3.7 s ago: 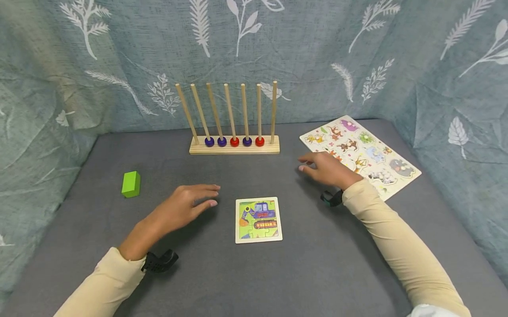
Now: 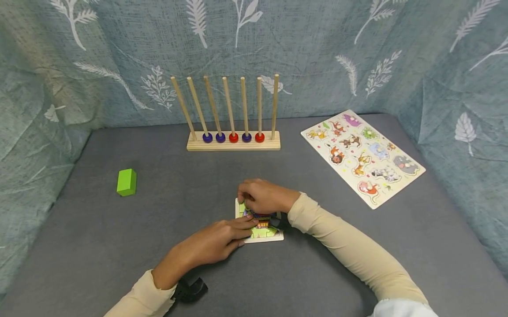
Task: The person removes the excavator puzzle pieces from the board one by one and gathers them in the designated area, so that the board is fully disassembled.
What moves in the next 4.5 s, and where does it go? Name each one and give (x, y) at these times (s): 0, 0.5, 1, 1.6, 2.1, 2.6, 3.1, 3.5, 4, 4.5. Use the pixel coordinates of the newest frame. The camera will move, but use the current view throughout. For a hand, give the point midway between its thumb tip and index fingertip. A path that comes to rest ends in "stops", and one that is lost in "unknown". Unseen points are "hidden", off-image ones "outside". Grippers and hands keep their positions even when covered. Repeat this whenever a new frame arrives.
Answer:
green corner puzzle piece with excavator arm joint: (245, 208) (244, 207) (249, 204) (266, 197) (279, 196) (285, 195) stops
right hand: (233, 199) (233, 200) (237, 196) (254, 189) (266, 187) (271, 187) (273, 188) (274, 188) (273, 184) (264, 188)

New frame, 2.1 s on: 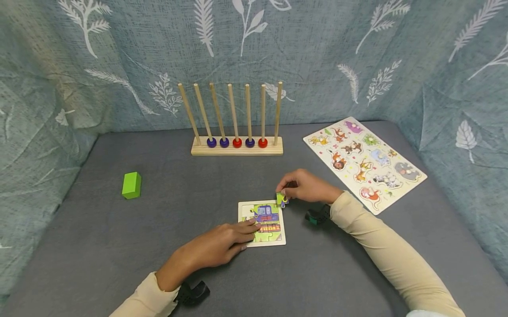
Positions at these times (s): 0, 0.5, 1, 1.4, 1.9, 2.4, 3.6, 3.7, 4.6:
right hand: (269, 191) (274, 191) (276, 192) (276, 192) (276, 189) (267, 192) (246, 203) (245, 204) (244, 207)

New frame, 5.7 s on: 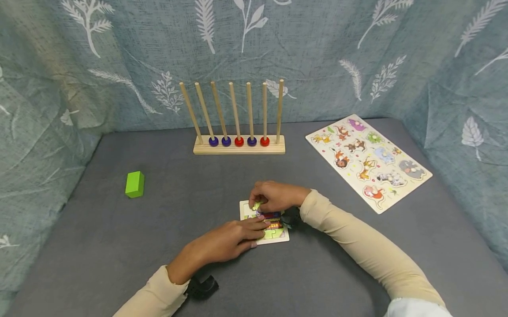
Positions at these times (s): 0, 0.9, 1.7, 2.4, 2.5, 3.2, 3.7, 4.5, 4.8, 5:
puzzle piece with excavator cab front: (258, 206) (259, 207) (267, 202) (280, 199) (282, 198) (295, 196) (303, 195) stops
right hand: (245, 207) (246, 205) (254, 197) (267, 192) (269, 191) (281, 190) (289, 189) (292, 189) (290, 185) (285, 184)

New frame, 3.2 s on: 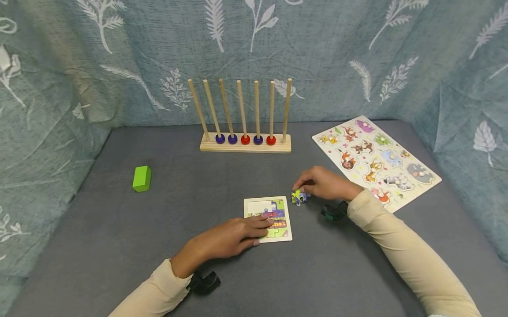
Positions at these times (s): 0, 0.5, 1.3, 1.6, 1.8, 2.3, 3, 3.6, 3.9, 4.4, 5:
puzzle piece with excavator cab front: (299, 195) (308, 195) (311, 196) stops
right hand: (286, 189) (294, 188) (297, 188) (295, 185) (290, 184) (278, 189) (266, 199) (263, 203) stops

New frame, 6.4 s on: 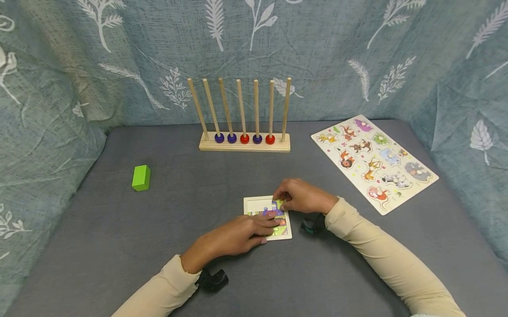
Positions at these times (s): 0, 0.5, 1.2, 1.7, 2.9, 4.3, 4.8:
green corner puzzle piece with excavator cab rear: (279, 204) (278, 205) (284, 203) (298, 194) (323, 194) stops
right hand: (267, 203) (267, 201) (271, 195) (285, 189) (310, 188) (310, 183) (290, 186)

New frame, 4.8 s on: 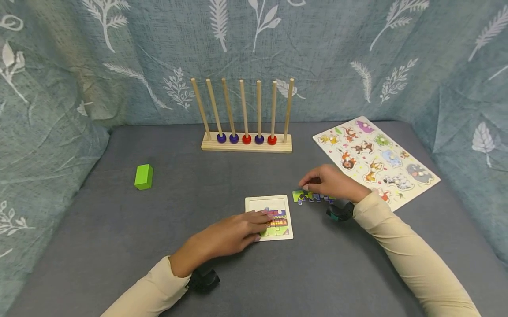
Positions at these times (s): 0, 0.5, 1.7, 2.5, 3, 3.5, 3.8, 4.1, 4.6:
puzzle piece with orange excavator bucket: (256, 213) (256, 213) (257, 216) (257, 215) (264, 209) (278, 202) (287, 201) (292, 201) (301, 208)
left hand: (257, 229) (256, 237) (258, 237) (259, 233) (264, 238) (262, 232) (253, 225) (252, 229) (248, 235)
right hand: (292, 186) (270, 195) (248, 207) (245, 211) (253, 201) (268, 195) (275, 193) (279, 193) (289, 200)

